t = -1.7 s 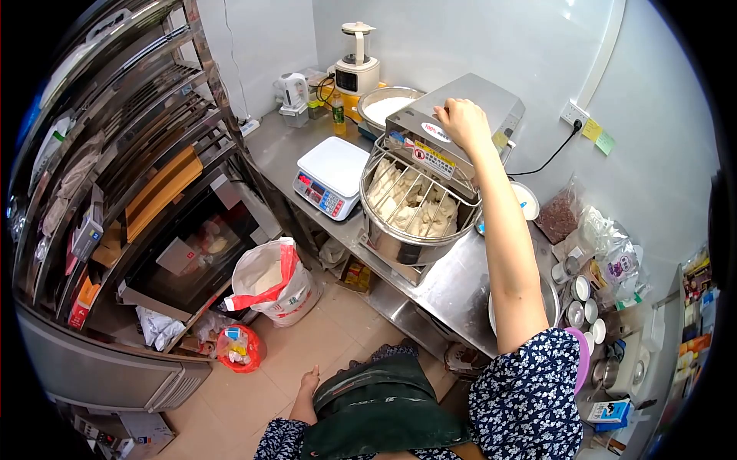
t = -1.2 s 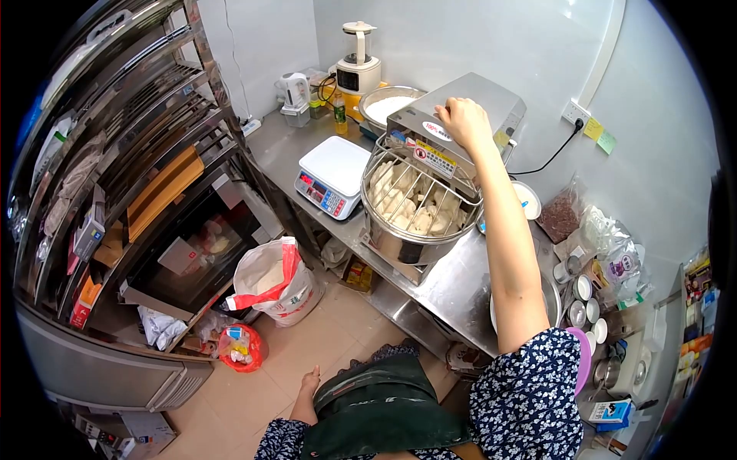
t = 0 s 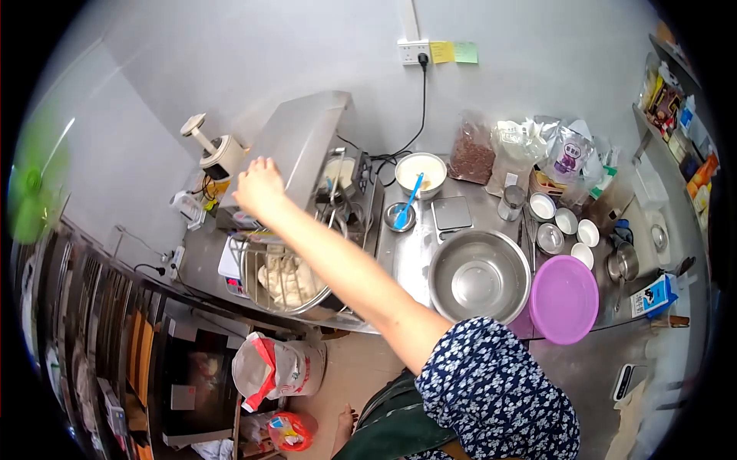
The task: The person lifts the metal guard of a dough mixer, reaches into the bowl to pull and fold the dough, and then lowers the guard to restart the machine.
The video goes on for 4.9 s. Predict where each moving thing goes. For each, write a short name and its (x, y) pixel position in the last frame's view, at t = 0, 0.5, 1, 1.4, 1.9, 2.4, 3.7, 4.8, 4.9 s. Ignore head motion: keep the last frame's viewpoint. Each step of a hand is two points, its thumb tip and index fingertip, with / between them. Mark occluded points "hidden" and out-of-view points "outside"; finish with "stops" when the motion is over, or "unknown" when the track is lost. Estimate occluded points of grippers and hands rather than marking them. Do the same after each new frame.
metal wire mixer guard: (280, 271) (280, 271) (280, 271) (280, 271) (280, 271) (280, 271) (215, 152) hidden hidden
left hand: (346, 401)/(356, 409) (362, 374)/(366, 386) (352, 390)/(363, 397) (334, 388)/(347, 394) (309, 377)/(322, 386) (324, 377)/(338, 385) (236, 280)/(232, 272) (337, 287)/(320, 277) (330, 291)/(319, 278)
right hand: (236, 194)/(250, 175) (240, 191)/(245, 174) (236, 198)/(245, 180) (236, 201)/(242, 182) (241, 199)/(241, 178) (238, 201)/(241, 180) (163, 177)/(166, 158) (369, 109)/(368, 112) (369, 112)/(368, 116)

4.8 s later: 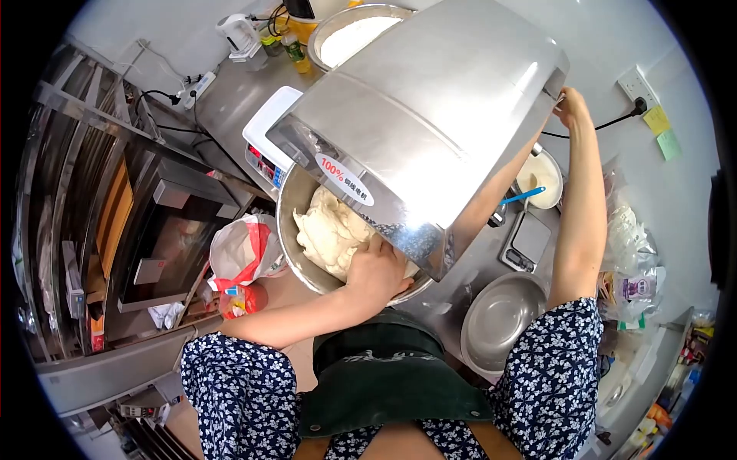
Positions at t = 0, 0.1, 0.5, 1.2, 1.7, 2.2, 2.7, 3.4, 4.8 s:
lump of pale dough: (340, 233) (341, 234) (364, 247) (347, 262) (353, 236) (353, 232) (331, 239) (334, 254) (326, 231)
left hand: (403, 283)/(389, 256) (392, 282)/(387, 256) (349, 248)/(359, 231) (370, 279)/(408, 271) (360, 265)/(369, 267) (357, 265)/(362, 264) (347, 254)/(372, 264) (382, 283)/(395, 275) (387, 286)/(402, 279)
right hand: (555, 84)/(551, 87) (552, 87)/(548, 89) (578, 174)/(569, 174) (398, 333)/(399, 311) (407, 317)/(416, 298) (424, 241)/(424, 245) (364, 247)/(385, 243) (380, 312)/(384, 298) (352, 259)/(366, 256)

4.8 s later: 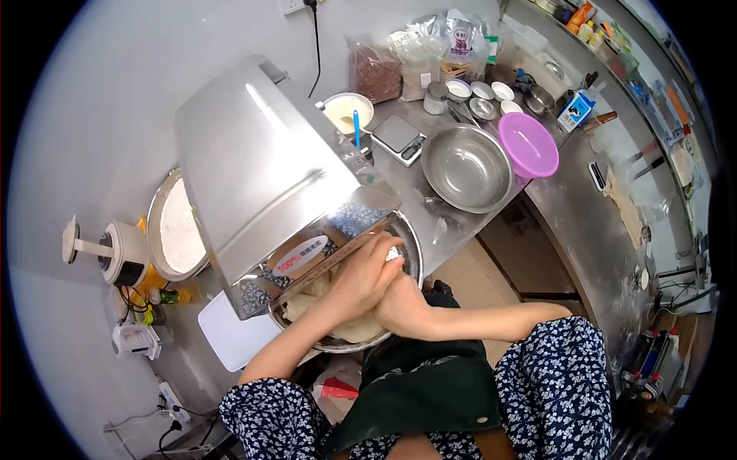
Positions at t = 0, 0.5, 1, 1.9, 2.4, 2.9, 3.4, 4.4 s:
lump of pale dough: (340, 313) (344, 302) (348, 305) (356, 315) (368, 311) (382, 298) (327, 322) (339, 309)
left hand: (397, 262)/(396, 249) (383, 288)/(378, 283) (379, 309)/(366, 294) (306, 328)/(299, 315) (344, 343)/(311, 318) (357, 327)/(320, 305) (325, 334)/(308, 308) (298, 311)/(295, 299)
right hand: (370, 292)/(370, 280) (370, 252)/(369, 248) (368, 265)/(375, 264) (347, 281)/(361, 276) (365, 266)/(382, 262) (396, 251)/(412, 258) (332, 329)/(330, 288) (348, 318)/(323, 309)

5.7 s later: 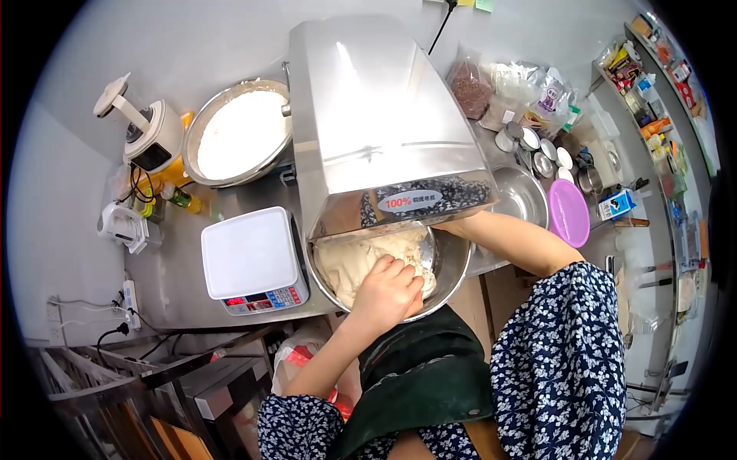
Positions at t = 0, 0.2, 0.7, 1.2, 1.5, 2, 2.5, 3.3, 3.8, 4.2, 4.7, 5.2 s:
lump of pale dough: (368, 262) (366, 263) (377, 260) (398, 262) (386, 267) (392, 272) (415, 268) (399, 274) (390, 275) (403, 284) (418, 275) (390, 274)
left hand: (417, 293)/(412, 289) (416, 292)/(411, 290) (416, 310)/(420, 277) (432, 287)/(433, 261) (427, 292)/(432, 267) (400, 294)/(411, 272) (382, 286)/(393, 262) (389, 303)/(401, 250) (382, 300)/(401, 259) (384, 297)/(382, 257) (416, 299)/(400, 254) (421, 263)/(423, 237)
right hand: (416, 198)/(414, 196) (407, 198)/(407, 199) (417, 248)/(426, 247) (458, 256)/(452, 252) (395, 225)/(397, 230) (406, 268)/(396, 268) (461, 245)/(450, 242) (424, 281)/(398, 263) (399, 236)/(395, 235) (408, 257)/(402, 257) (445, 250)/(437, 245) (453, 247)/(446, 234)

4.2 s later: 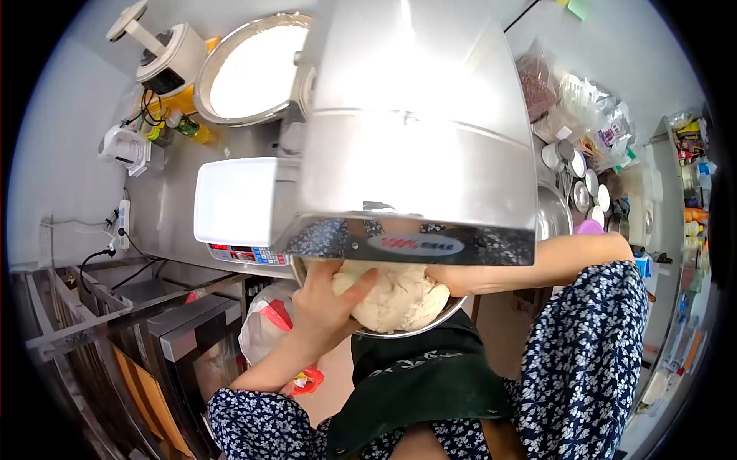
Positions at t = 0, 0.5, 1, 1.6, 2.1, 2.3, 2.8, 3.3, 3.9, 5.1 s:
metal wire mixer guard: hidden hidden hidden hidden hidden hidden (471, 10) (432, 302) (402, 280) (400, 280)
lump of pale dough: (394, 294) (412, 293) (383, 280) (395, 281) (403, 278) (400, 271) (405, 277) stops
left hand: (368, 306)/(377, 268) (402, 321)/(400, 268) (421, 280)/(434, 253) (374, 299)/(387, 263) (388, 305)/(401, 267) (428, 310)/(430, 263) (392, 374)/(396, 367) (440, 359)/(454, 355) (425, 327)/(430, 317) (422, 340)/(429, 332)
right hand: (410, 262)/(404, 257) (452, 271)/(446, 260) (462, 268)/(460, 252) (441, 293)/(429, 259) (507, 275)/(491, 262) (566, 125)/(554, 128) outside (523, 236)/(525, 237) (467, 123)/(464, 115) (463, 118)/(454, 114)

